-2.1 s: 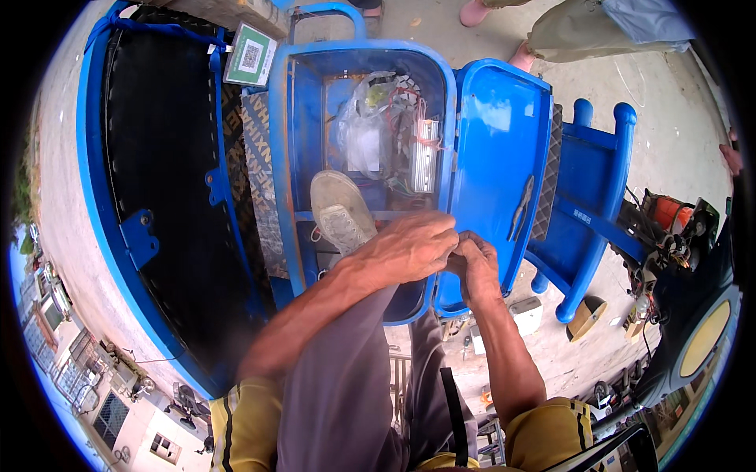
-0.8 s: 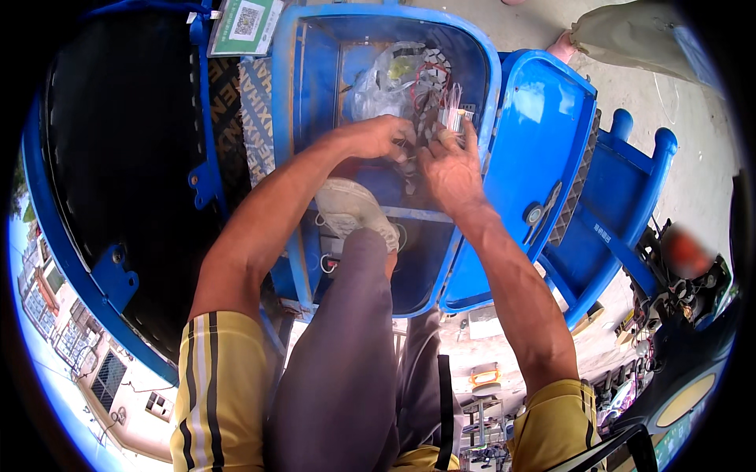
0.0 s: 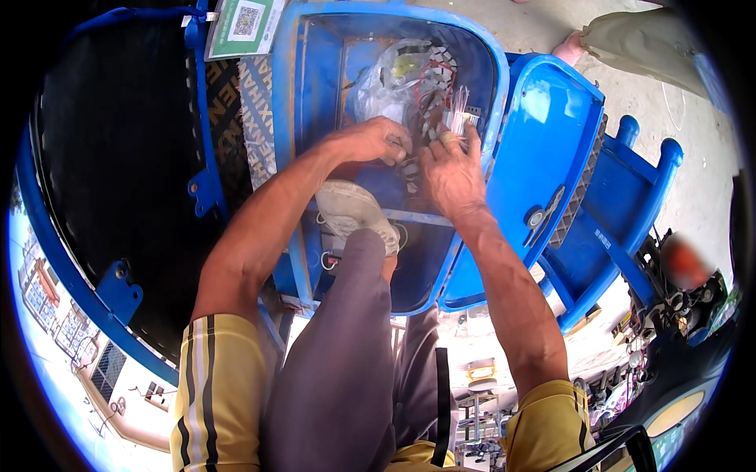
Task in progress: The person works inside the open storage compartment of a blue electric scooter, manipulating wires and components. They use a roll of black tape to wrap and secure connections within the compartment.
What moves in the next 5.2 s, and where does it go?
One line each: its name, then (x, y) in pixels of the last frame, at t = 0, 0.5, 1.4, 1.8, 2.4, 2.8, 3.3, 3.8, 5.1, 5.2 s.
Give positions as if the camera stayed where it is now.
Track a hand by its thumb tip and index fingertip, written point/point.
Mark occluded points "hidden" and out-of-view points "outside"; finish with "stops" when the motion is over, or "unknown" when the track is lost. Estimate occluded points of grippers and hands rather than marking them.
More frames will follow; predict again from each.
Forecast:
left hand: (400, 158)/(408, 151) (401, 159)/(407, 153) (407, 160)/(412, 151) (409, 153)/(410, 129) (408, 160)/(412, 152) (400, 165)/(407, 154) (405, 160)/(408, 152) (411, 149)/(410, 149) (406, 152)/(403, 152) (407, 149)/(403, 150)

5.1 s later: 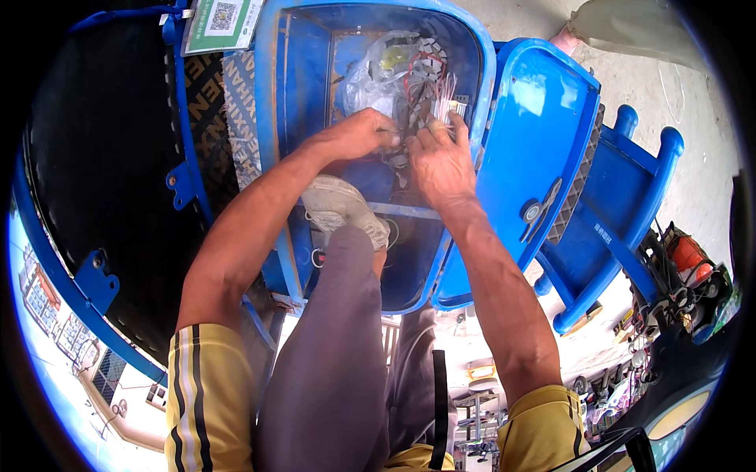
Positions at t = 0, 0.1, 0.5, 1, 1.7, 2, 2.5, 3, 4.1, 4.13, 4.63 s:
bundle of scooter wires: (402, 147) (400, 147) (402, 149) (403, 149) (405, 148) (404, 149) (403, 149) (409, 154) (408, 147) (408, 147) (411, 161)
left hand: (394, 145)/(392, 146) (395, 143)/(392, 144) (393, 149)/(399, 139) (397, 146)/(396, 140) (395, 155)/(399, 144) (394, 148)/(397, 141) (394, 142)/(397, 135) (394, 154)/(402, 143) (403, 162)/(402, 148) (403, 161)/(401, 147) (393, 152)/(396, 145)
right hand: (417, 150)/(414, 145) (416, 151)/(413, 145) (419, 152)/(416, 146) (418, 150)/(414, 144) (418, 151)/(416, 145) (417, 150)/(416, 145) (412, 159)/(406, 151) (419, 169)/(419, 159) (406, 182)/(409, 173) (406, 183)/(409, 174) (516, 235)/(521, 222)

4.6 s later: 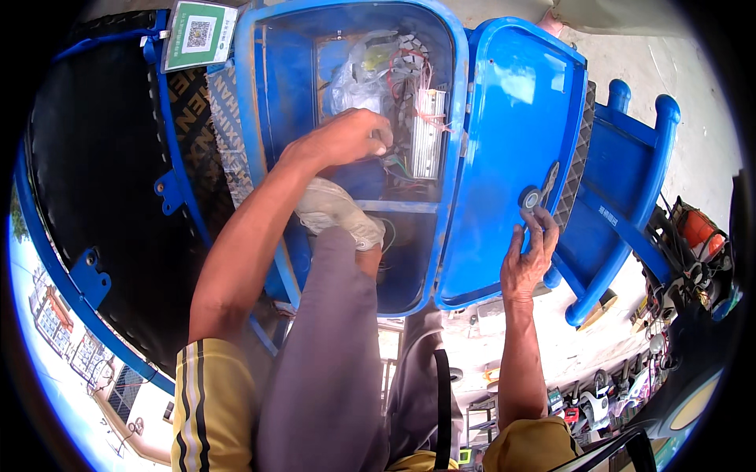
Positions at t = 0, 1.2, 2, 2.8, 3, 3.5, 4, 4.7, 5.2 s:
roll of black tape: (530, 198) (496, 214) (467, 215) (477, 208) (486, 204) (484, 197) (476, 196) (483, 206) (487, 219)
left hand: (380, 150)/(384, 143) (476, 227)/(493, 202) (470, 187)/(463, 192) (462, 204)/(459, 193) (466, 219)/(469, 203) (458, 208)/(460, 193) (445, 205)/(446, 190) (459, 216)/(456, 206) (466, 240)/(464, 227)
right hand: (516, 224)/(519, 209) (474, 229)/(485, 216) (457, 239)/(468, 217) (464, 235)/(476, 216) (468, 228)/(482, 212) (465, 218)/(481, 208) (462, 226)/(472, 206) (467, 229)/(481, 214) (474, 234)/(489, 225)

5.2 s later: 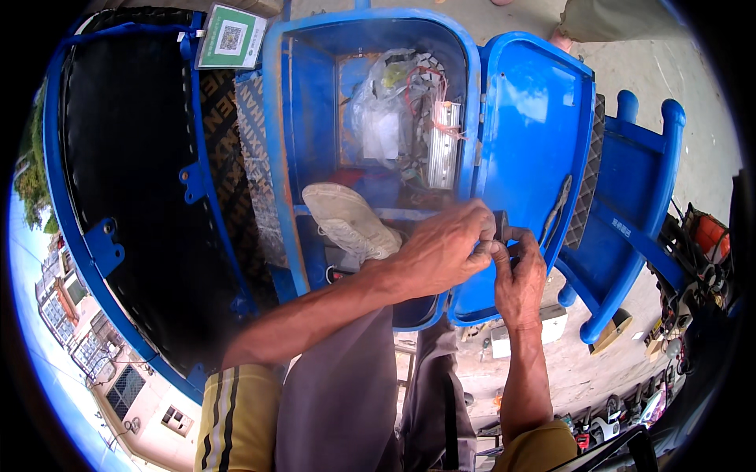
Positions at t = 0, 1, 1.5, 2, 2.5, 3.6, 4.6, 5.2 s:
roll of black tape: (501, 228) (503, 226) (502, 222) (526, 185) (619, 146) (643, 170) (580, 167) (543, 221)
left hand: (480, 248)/(478, 235) (459, 231)/(463, 229) (449, 219)/(451, 219) (469, 240)/(474, 227) (480, 204)/(512, 198) (468, 203)/(496, 187) (523, 207)/(562, 151) (514, 253)/(513, 245)
right hand: (488, 244)/(503, 236) (496, 243)/(505, 231) (496, 233)/(504, 225) (515, 200)/(525, 191) (587, 160)/(597, 150) (600, 176)/(626, 176) (541, 192)/(566, 175) (526, 247)/(537, 237)

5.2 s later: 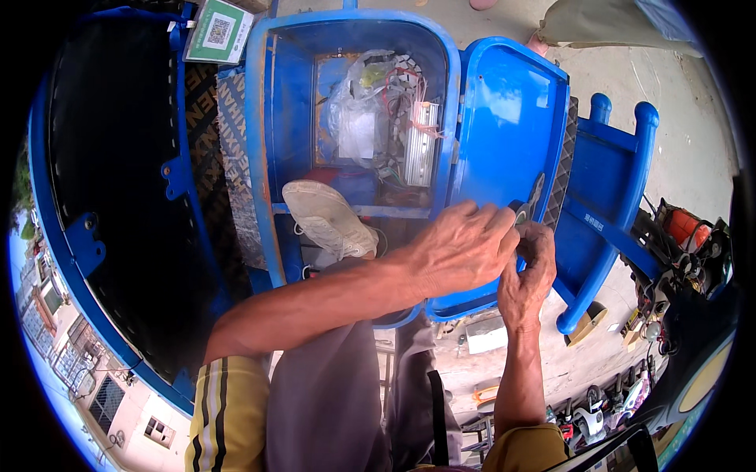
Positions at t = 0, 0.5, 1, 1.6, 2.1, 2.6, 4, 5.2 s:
roll of black tape: (521, 215) (545, 228) (519, 205) stops
bundle of scooter wires: (391, 172) (391, 172) (391, 172) (378, 155) (379, 154) (381, 166) (394, 161) (392, 158)
left hand: (493, 246)/(492, 238) (488, 247)/(491, 237) (374, 134)/(369, 131) (362, 119)/(364, 118) (372, 133)/(374, 131) (371, 150)/(373, 145) (379, 173)/(393, 134) (385, 169)/(391, 152)
right hand: (504, 241)/(515, 231) (539, 226)/(537, 224) (498, 217)/(503, 204) (390, 175)/(391, 169) (384, 169)/(397, 163) (393, 180)/(392, 163) (397, 173)/(398, 160) (392, 179)/(394, 162)

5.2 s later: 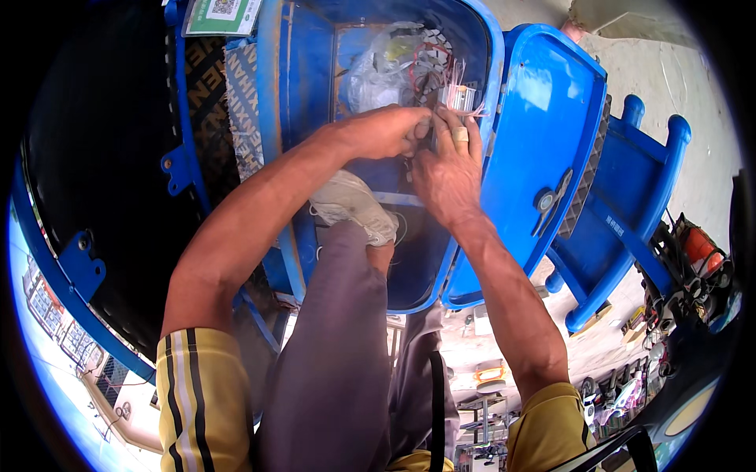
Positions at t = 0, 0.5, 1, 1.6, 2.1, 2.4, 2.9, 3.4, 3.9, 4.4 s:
left hand: (411, 151)/(419, 133) (400, 142)/(408, 128) (407, 161)/(413, 156) (406, 162)/(411, 158) (405, 178)/(413, 161) (404, 175)/(411, 156) (406, 150)/(402, 152) (405, 148)/(407, 147) (408, 154)/(410, 137) (404, 151)/(409, 148)
right hand: (419, 163)/(422, 145) (421, 164)/(426, 160) (423, 160)/(425, 149) (423, 161)/(426, 139) (419, 161)/(422, 148) (420, 160)/(422, 146) (423, 157)/(424, 150) (417, 160)/(420, 147) (417, 168)/(418, 161) (420, 161)/(421, 154)

